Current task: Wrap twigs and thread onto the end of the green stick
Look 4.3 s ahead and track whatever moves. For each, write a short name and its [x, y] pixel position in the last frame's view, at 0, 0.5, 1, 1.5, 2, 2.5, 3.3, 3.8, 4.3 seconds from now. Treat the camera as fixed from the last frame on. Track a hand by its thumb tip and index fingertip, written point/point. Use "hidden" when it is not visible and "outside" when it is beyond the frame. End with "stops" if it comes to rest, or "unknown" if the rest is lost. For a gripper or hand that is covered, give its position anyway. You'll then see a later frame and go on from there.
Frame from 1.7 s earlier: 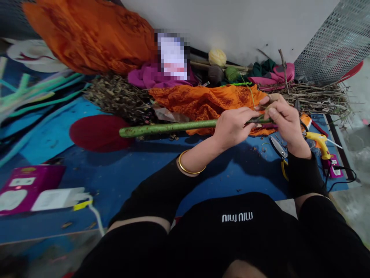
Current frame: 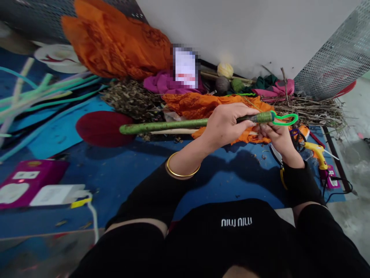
thin green thread: [263, 128] [263, 136] [253, 136] [268, 130] [267, 127] [267, 120] [281, 112] [302, 117] hidden
right hand: [258, 126]/[255, 130] [269, 137]/[260, 145] [247, 145]/[248, 154] [268, 138]/[261, 144] [272, 135]/[265, 139] [269, 127]/[267, 133] [297, 101]/[299, 113] [316, 114]/[312, 123] [262, 128]/[258, 117]

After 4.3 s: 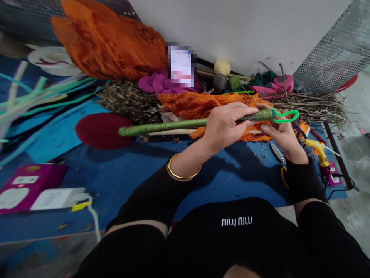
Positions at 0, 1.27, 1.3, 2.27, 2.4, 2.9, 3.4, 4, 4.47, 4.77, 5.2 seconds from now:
thin green thread: hidden [253, 135] [253, 134] [266, 118] [266, 118] [288, 111] [296, 120] [279, 127] [262, 133] [268, 136] [271, 130]
left hand: [248, 120]/[258, 113] [251, 122]/[258, 115] [250, 122]/[258, 115] [251, 127]/[258, 119] [253, 127]/[261, 119] [253, 127]/[261, 120] [252, 123]/[260, 116] [250, 121]/[260, 114] [249, 120]/[260, 113] [249, 121]/[260, 113] [252, 122]/[259, 116]
right hand: [260, 126]/[256, 115] [249, 145]/[249, 154] [249, 145]/[247, 153] [269, 124]/[263, 130] [268, 122]/[264, 129] [307, 102]/[303, 116] [307, 120]/[304, 127] [264, 125]/[259, 127] [267, 146]/[256, 149] [277, 146]/[267, 151] [276, 130]/[272, 146]

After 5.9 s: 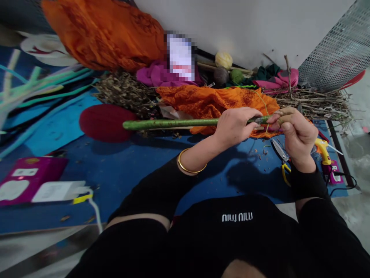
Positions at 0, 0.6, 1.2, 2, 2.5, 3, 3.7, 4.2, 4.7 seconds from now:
green stick with looped end: [211, 122] [212, 124] [212, 122] [208, 99] [205, 99] [209, 103] [210, 107] [212, 110] [216, 113]
thin green thread: [272, 119] [274, 110] [292, 106] [285, 103] [276, 101] [278, 101] [279, 103] [284, 91] [285, 85]
left hand: [254, 123]/[261, 117] [256, 124]/[265, 116] [256, 123]/[265, 115] [254, 87]/[264, 76] [254, 86]/[266, 75] [258, 94]/[265, 83] [257, 99]/[264, 91] [259, 103]/[265, 96] [262, 105]/[267, 98]
right hand: [283, 124]/[269, 130] [274, 114]/[270, 126] [312, 98]/[311, 109] [280, 96]/[275, 90] [281, 115]/[269, 118] [290, 94]/[280, 118] [280, 109]/[274, 118] [286, 97]/[277, 106] [282, 95]/[277, 103]

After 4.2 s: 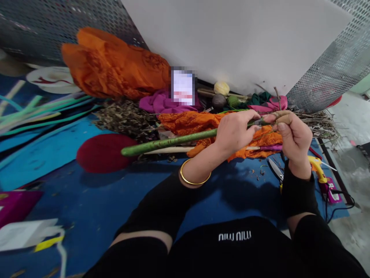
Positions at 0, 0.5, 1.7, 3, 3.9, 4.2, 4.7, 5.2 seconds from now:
thin green thread: [276, 119] [277, 113] [293, 112] [274, 124] [275, 128] [284, 126] [283, 120] [276, 110]
left hand: [254, 126]/[259, 120] [258, 128]/[262, 121] [258, 125]/[265, 118] [255, 118]/[264, 110] [254, 121]/[262, 113] [253, 123]/[262, 114] [255, 126]/[263, 117] [257, 129]/[265, 118]
right hand: [279, 124]/[271, 131] [275, 121]/[271, 127] [324, 107]/[320, 120] [297, 126]/[280, 138] [281, 134]/[267, 145] [285, 134]/[274, 139] [286, 131]/[274, 139] [277, 120]/[271, 129]

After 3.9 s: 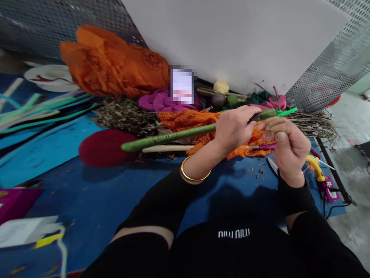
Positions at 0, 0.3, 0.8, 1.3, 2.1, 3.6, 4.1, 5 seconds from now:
green stick with looped end: [210, 128] [210, 129] [210, 131] [213, 136] [212, 132] [208, 127] [209, 127] [210, 130]
thin green thread: [274, 126] [282, 124] [281, 118] [275, 108] [280, 113] [270, 122] [270, 129] [284, 115]
left hand: [253, 120]/[261, 111] [252, 121]/[261, 113] [254, 125]/[263, 116] [256, 128]/[265, 117] [257, 125]/[267, 116] [248, 119]/[261, 109] [250, 120]/[260, 110] [252, 124]/[258, 116]
right hand: [280, 132]/[266, 142] [284, 132]/[273, 137] [285, 129]/[273, 137] [276, 118]/[269, 127] [282, 108]/[282, 118] [275, 116]/[270, 135] [277, 120]/[272, 141] [290, 118]/[280, 128]

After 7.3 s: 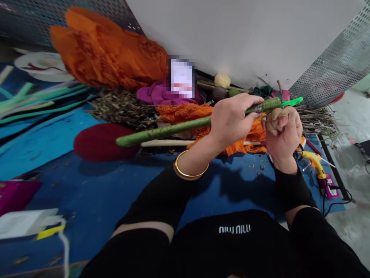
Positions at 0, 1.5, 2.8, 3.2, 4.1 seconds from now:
green stick with looped end: [208, 121] [210, 125] [215, 128] [211, 127] [206, 121]
thin green thread: [274, 116] [285, 109] [293, 110] [281, 111] [274, 115]
left hand: [254, 111]/[264, 102] [254, 118]/[261, 111] [258, 120]/[266, 112] [259, 120]/[267, 110] [253, 112]/[262, 104]
right hand: [293, 110]/[278, 128] [291, 115]/[280, 129] [310, 100]/[305, 112] [275, 113]/[273, 112] [287, 118]/[272, 133]

